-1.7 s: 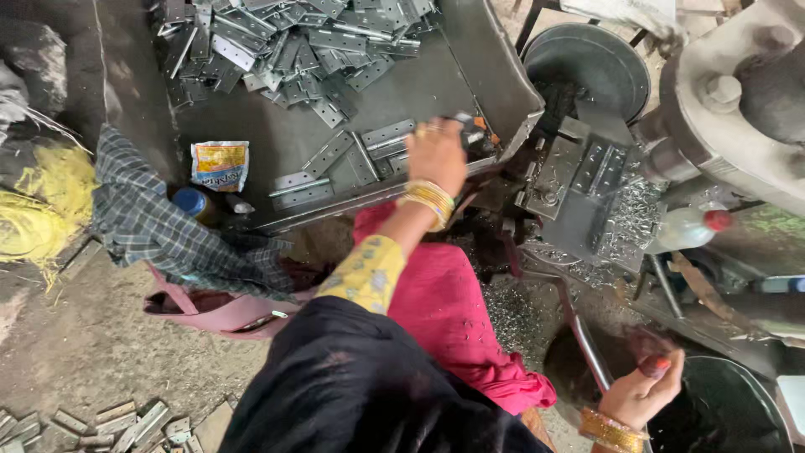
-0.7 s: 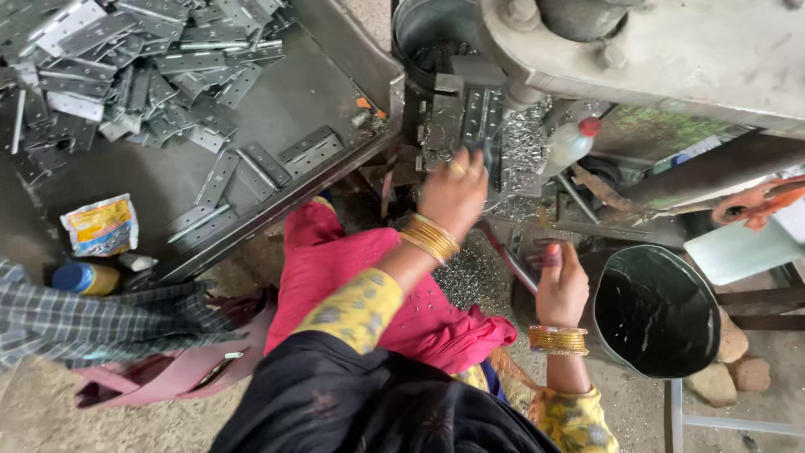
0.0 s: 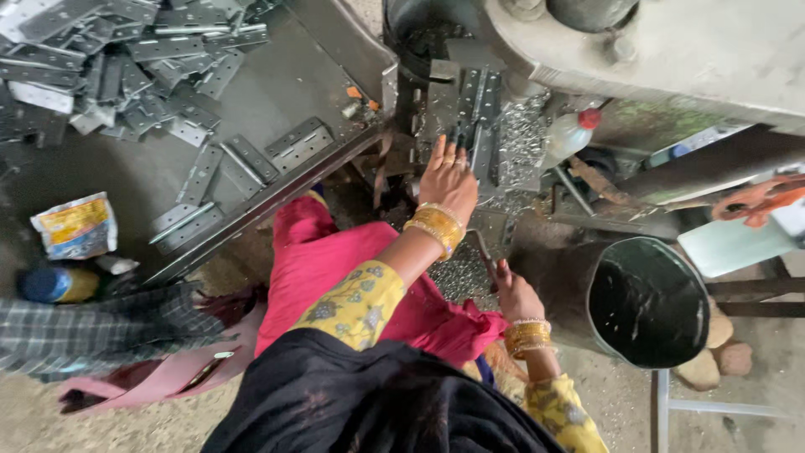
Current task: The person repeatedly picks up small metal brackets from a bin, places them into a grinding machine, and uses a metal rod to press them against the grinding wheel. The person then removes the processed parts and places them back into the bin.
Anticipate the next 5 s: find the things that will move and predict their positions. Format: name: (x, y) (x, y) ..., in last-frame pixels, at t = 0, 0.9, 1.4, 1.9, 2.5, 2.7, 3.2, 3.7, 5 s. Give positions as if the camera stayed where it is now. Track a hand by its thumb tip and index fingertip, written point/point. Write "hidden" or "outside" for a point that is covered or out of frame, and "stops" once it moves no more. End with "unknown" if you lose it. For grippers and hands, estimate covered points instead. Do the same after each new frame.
bent metal lever rod: (488, 260) (507, 274) (499, 280) (497, 279) (514, 270) (503, 257) (494, 263) (509, 263) (494, 271)
perforated steel hinge: (475, 147) (482, 136) (486, 126) (492, 119) (485, 147) (476, 158) (483, 150) (485, 129) (477, 112)
left hand: (472, 187)/(464, 165) (474, 163)/(469, 152) (477, 160)/(476, 149) (477, 156)/(476, 141) (501, 174)/(497, 176) (464, 200)/(464, 197) (473, 178)/(469, 175) (472, 169)/(467, 165) (283, 156)/(276, 146)
right hand: (507, 271)/(507, 283) (519, 274)/(516, 303) (519, 272)/(514, 305) (497, 279)/(499, 305) (549, 250)/(563, 247) (532, 251)/(543, 250) (521, 262)/(516, 293) (524, 264)/(530, 290) (509, 280)/(510, 282)

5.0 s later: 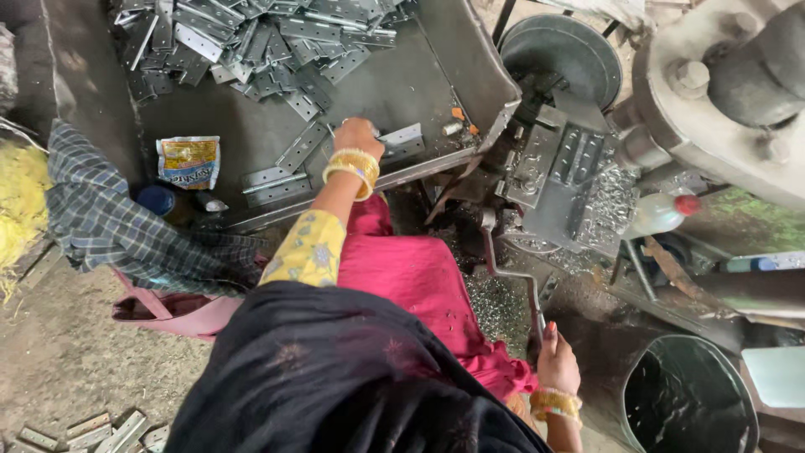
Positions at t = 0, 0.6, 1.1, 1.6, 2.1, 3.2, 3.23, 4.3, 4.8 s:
bent metal lever rod: (537, 312) (549, 291) (548, 307) (534, 301) (536, 300) (529, 307) (535, 311) (568, 303) (551, 320)
perforated steel hinge: (577, 156) (577, 156) (579, 149) (581, 144) (594, 133) hidden hidden hidden hidden
perforated steel hinge: (399, 143) (555, 200) (560, 191) (561, 186) (572, 175) (582, 158) (586, 160) (568, 204) (575, 190)
left hand: (377, 142)/(374, 132) (544, 240)/(542, 225) (546, 217)/(542, 203) (554, 212)/(548, 200) (563, 204)/(559, 187) (565, 185)/(565, 174) (566, 186)/(567, 174) (543, 235)/(536, 232) (552, 219)/(545, 218)
right hand: (550, 325)/(548, 328) (572, 306)/(581, 332) (570, 304)/(566, 335) (555, 318)/(555, 333) (557, 317)/(543, 347) (545, 321)/(539, 347) (547, 321)/(539, 347) (610, 293)/(612, 290) (575, 320)/(566, 346)

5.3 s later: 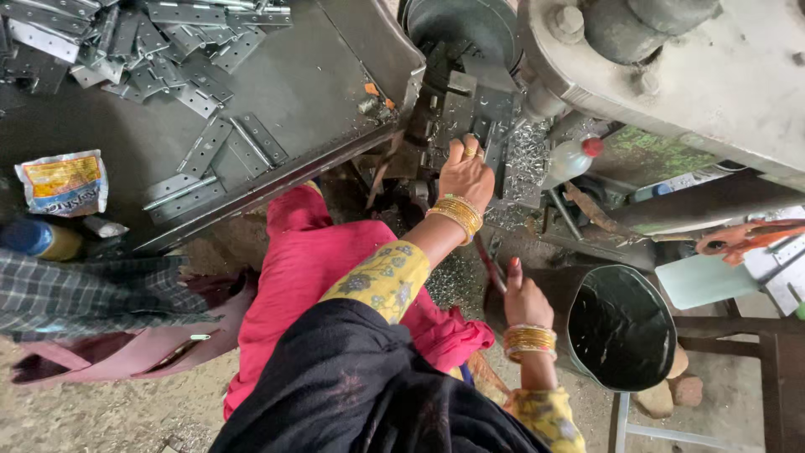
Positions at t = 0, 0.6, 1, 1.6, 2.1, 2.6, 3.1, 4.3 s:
bent metal lever rod: (491, 267) (479, 276) (484, 265) (496, 276) (510, 270) (553, 276) (553, 276) (495, 274)
perforated steel hinge: (492, 142) (496, 135) (495, 116) (501, 136) (501, 136) (501, 136) (501, 136) (515, 114)
perforated steel hinge: (205, 147) (205, 147) (205, 147) (205, 147) (177, 145) (394, 182) (472, 241) (498, 162)
left hand: (472, 184)/(467, 182) (474, 174)/(470, 171) (480, 160)/(477, 150) (462, 157)/(465, 141) (197, 160)/(200, 163) (380, 195)/(382, 161) (460, 234)/(461, 229) (487, 195)/(482, 189)
right hand: (504, 279)/(501, 298) (490, 283)/(482, 314) (499, 281)/(498, 311) (524, 287)/(516, 298) (566, 271)/(550, 261) (487, 269)/(495, 246) (488, 263)/(479, 244) (498, 297)/(501, 305)

